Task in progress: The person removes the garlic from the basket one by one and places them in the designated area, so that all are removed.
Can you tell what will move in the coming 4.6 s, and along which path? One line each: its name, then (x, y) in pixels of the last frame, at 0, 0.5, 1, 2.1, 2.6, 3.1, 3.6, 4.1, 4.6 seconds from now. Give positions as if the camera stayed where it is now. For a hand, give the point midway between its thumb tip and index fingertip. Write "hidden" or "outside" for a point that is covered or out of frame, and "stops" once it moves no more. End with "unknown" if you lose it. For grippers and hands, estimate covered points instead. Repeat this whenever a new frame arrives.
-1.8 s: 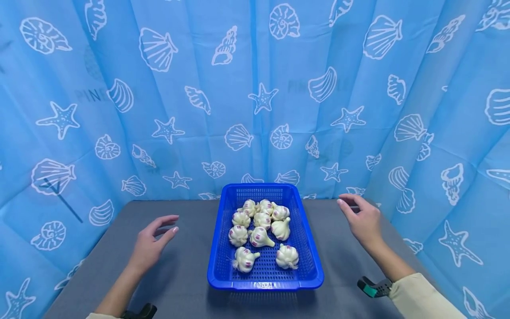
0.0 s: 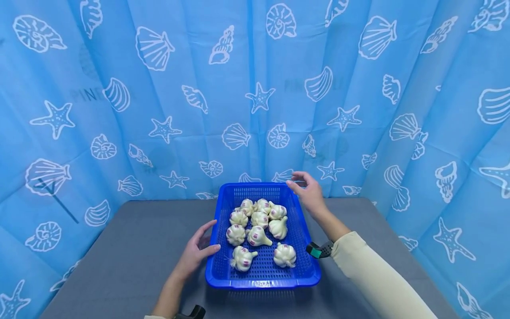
white garlic bulb: (257, 236) (257, 236) (257, 236) (257, 236) (257, 236) (255, 241) (255, 237) (258, 230) (266, 223)
right hand: (294, 178) (281, 182) (270, 191) (255, 216) (255, 229) (254, 240) (253, 236) (257, 227) (266, 221)

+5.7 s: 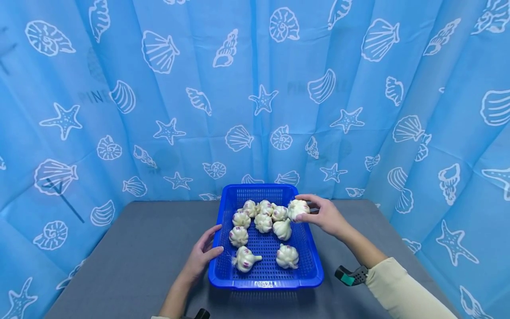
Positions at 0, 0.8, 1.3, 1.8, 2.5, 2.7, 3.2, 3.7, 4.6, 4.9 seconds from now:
white garlic bulb: (298, 210) (314, 202) (318, 205) (316, 206) (313, 208) stops
right hand: (300, 208) (317, 199) (321, 202) (319, 204) (317, 206) (318, 207) (318, 207) (320, 205) (326, 204) (324, 200)

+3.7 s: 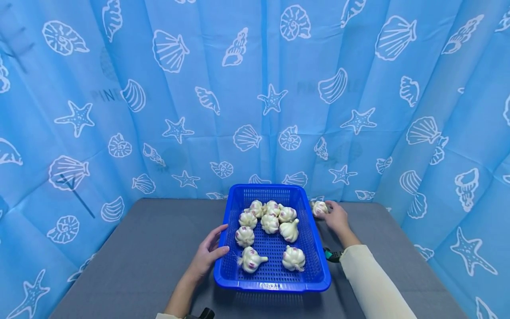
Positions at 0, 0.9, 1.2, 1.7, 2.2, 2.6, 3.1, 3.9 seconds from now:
right hand: (329, 207) (335, 207) (332, 202) (319, 195) (302, 192) (288, 194) (279, 200) (271, 211)

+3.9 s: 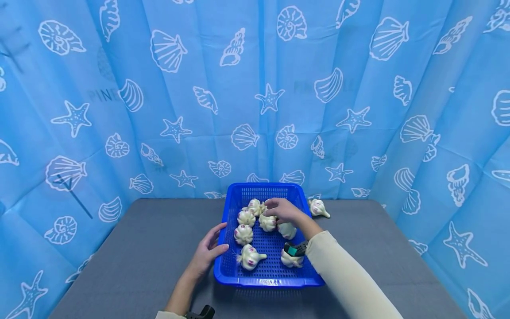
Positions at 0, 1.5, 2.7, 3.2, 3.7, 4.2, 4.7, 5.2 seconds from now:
white garlic bulb: (268, 222) (261, 226) (266, 218) (276, 214) (293, 207) (308, 202) (319, 206) (327, 210)
right hand: (269, 209) (261, 226) (266, 218) (275, 212) (294, 205) (312, 200) (322, 203) (330, 208)

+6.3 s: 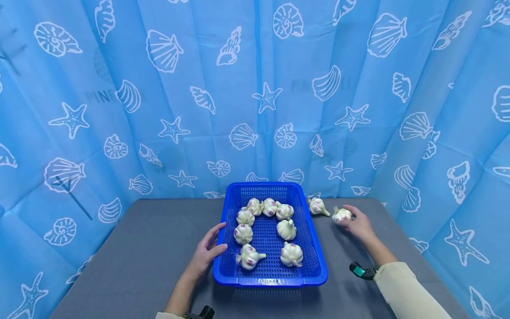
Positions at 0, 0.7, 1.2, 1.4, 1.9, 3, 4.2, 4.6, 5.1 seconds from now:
white garlic bulb: (343, 216) (345, 218) (347, 217) (347, 217) (343, 213) (336, 203) stops
right hand: (347, 215) (352, 216) (357, 217) (358, 216) (354, 215) (342, 215) (334, 209) (327, 198) (312, 189)

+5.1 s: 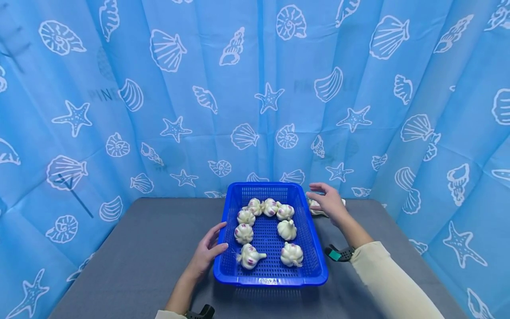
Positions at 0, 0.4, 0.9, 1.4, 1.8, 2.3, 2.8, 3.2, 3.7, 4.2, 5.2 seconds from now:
white garlic bulb: (287, 229) (287, 229) (287, 229) (287, 229) (285, 232) (282, 233) (281, 230) (280, 226) (279, 223) (283, 219) (302, 198)
right hand: (313, 189) (299, 191) (286, 202) (278, 219) (277, 222) (278, 232) (279, 230) (277, 225) (276, 222) (281, 216) (302, 195)

